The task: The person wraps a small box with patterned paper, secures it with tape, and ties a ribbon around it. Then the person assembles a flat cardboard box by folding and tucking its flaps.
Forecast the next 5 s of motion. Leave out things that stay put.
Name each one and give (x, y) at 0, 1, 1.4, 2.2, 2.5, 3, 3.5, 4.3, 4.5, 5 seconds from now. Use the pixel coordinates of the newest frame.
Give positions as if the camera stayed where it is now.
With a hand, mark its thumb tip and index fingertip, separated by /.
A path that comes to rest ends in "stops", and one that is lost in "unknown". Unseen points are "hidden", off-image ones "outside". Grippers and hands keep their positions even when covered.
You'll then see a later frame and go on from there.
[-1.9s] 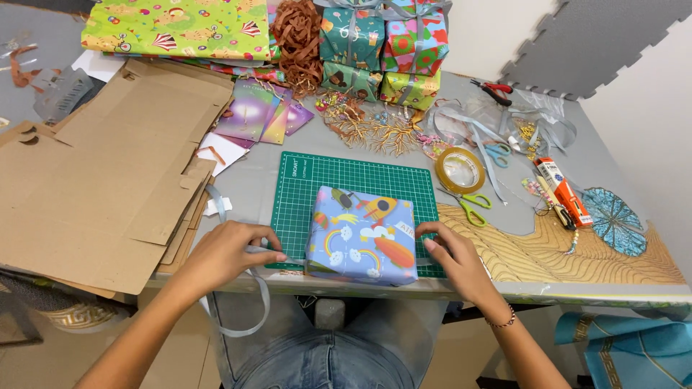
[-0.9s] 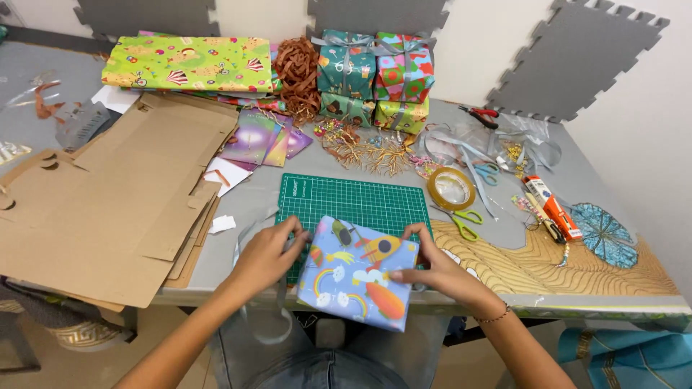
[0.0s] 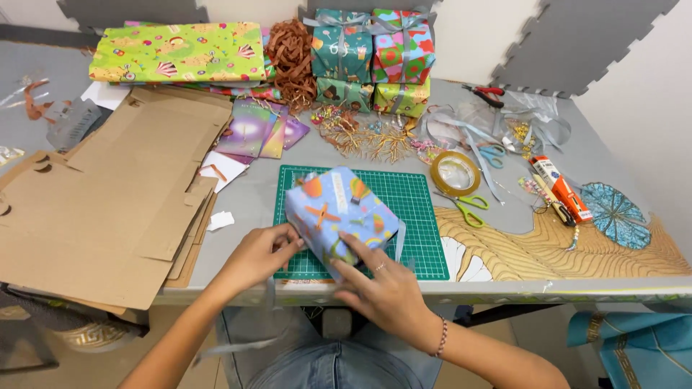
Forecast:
blue patterned gift box: (339, 218) (342, 221) (362, 225) stops
long silver-grey ribbon: (270, 290) (399, 243) (291, 217) (283, 179) (278, 158) (280, 155) (274, 141) (320, 158) (323, 168) (328, 164)
left hand: (301, 242)/(295, 252) (308, 209)/(302, 192) (268, 190)/(279, 184) (234, 116)/(247, 103) (182, 48)/(192, 51) outside (193, 34)/outside (337, 91)/(367, 48) (349, 99)/(381, 66) (341, 81)/(351, 110)
right hand: (339, 284)/(338, 260) (418, 244)/(420, 239) (436, 229)/(441, 237) (434, 195)/(426, 208) (472, 176)/(435, 182) (552, 152)/(479, 159) (529, 145)/(485, 160) (462, 113)/(462, 101) (467, 80)/(473, 72) (450, 85)/(428, 83)

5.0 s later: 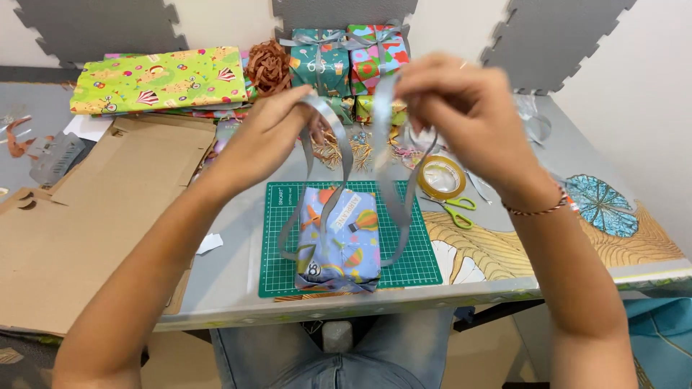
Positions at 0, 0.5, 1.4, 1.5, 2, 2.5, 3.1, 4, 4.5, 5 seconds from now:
long silver-grey ribbon: (303, 184) (254, 248) (269, 168) (262, 154) (261, 178) (260, 161) (262, 160) (304, 155) (338, 130) (317, 155)
left hand: (309, 102)/(323, 130) (322, 192)/(315, 183) (231, 58)/(251, 72) (208, 36)/(234, 49) (230, 56)/(238, 70) (229, 46)/(241, 63) (239, 48)/(227, 71) outside/(279, 2) outside (365, 17)/(370, 35)
right hand: (413, 99)/(391, 100) (359, 219)/(360, 205) (361, 213)/(349, 207) (362, 214)/(352, 209) (396, 139)/(384, 131) (482, 49)/(463, 19) (533, 13)/(529, 4) outside outside unknown

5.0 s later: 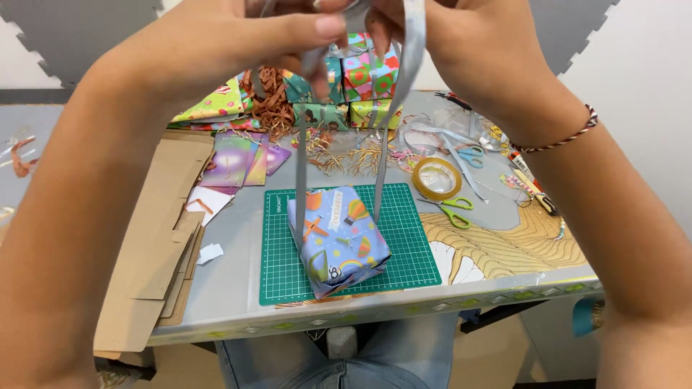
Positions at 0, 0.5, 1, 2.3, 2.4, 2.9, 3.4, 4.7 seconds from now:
long silver-grey ribbon: (302, 162) (307, 88) (340, 137) (339, 227) (339, 227) (336, 230) (338, 225) (339, 233)
left hand: (339, 27)/(349, 43) (319, 46)/(342, 104) (211, 105)/(221, 124) (295, 233)/(290, 231) (301, 237)/(294, 241) (287, 232)/(278, 248) (297, 223)/(291, 232) (289, 227)/(287, 238)

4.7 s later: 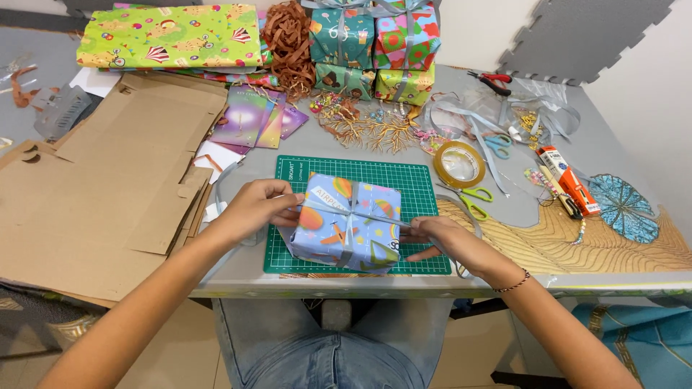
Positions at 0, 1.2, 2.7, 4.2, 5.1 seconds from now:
blue patterned gift box: (347, 223) (344, 222) (350, 228) (354, 249) (352, 236)
long silver-grey ribbon: (353, 213) (349, 212) (353, 217) (354, 244) (354, 230)
left hand: (300, 200)/(297, 211) (291, 200)/(291, 210) (293, 223)/(293, 225) (292, 252)/(303, 255) (294, 241)/(298, 244)
right hand: (415, 222)/(400, 237) (410, 225)/(402, 243) (411, 222)/(407, 235) (418, 261)/(409, 258) (405, 251)/(402, 251)

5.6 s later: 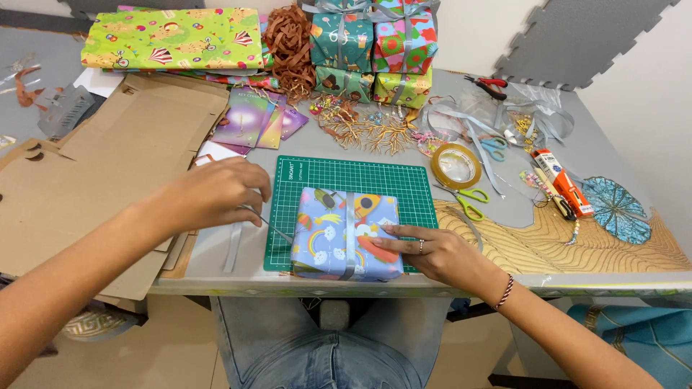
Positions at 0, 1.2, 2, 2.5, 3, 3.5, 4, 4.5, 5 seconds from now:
blue patterned gift box: (347, 233) (370, 237) stops
long silver-grey ribbon: (349, 229) (352, 237) (359, 231) (362, 208) (368, 183) (347, 188) (359, 210) (369, 219) (367, 222)
left hand: (262, 226)/(254, 217) (355, 237)/(343, 238) (358, 211)/(364, 220) (353, 161)/(365, 139) (383, 141)/(399, 118) (362, 160)/(361, 206) (279, 161)/(291, 170) (263, 151)/(316, 177) (324, 222)/(318, 223)
right hand: (400, 254)/(397, 255) (427, 228)/(435, 235) (458, 167)/(416, 139) (427, 150)/(413, 104) (375, 168)/(365, 162) (373, 193)/(364, 197) (423, 209)/(411, 213) (428, 215)/(418, 221) (421, 213)/(410, 219)

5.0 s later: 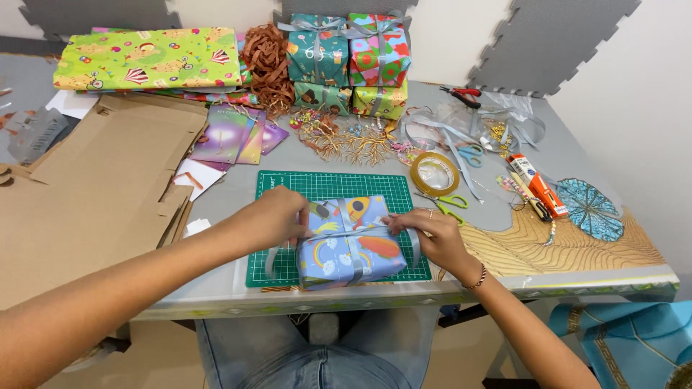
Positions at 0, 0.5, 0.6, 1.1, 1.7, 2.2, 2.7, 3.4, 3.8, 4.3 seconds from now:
blue patterned gift box: (349, 242) (343, 241) (339, 240) stops
long silver-grey ribbon: (350, 232) (345, 232) (342, 231) (342, 230) (337, 234) (336, 235) (334, 237) (339, 232) (338, 230) (338, 225)
left hand: (307, 234)/(302, 235) (300, 230)/(296, 228) (296, 225)/(293, 222) (309, 216)/(309, 221) (326, 226)/(326, 236) (326, 225)/(324, 236) (327, 229)/(323, 237) (333, 226)/(332, 230) (329, 230)/(334, 228) (327, 228)/(336, 222)
right hand: (403, 221)/(392, 227) (399, 235)/(387, 239) (396, 242)/(383, 247) (396, 243)/(381, 248) (432, 251)/(404, 243) (379, 242)/(383, 243) (361, 243)/(365, 249) (347, 230)/(344, 233) (349, 232)/(343, 223) (355, 228)/(340, 223)

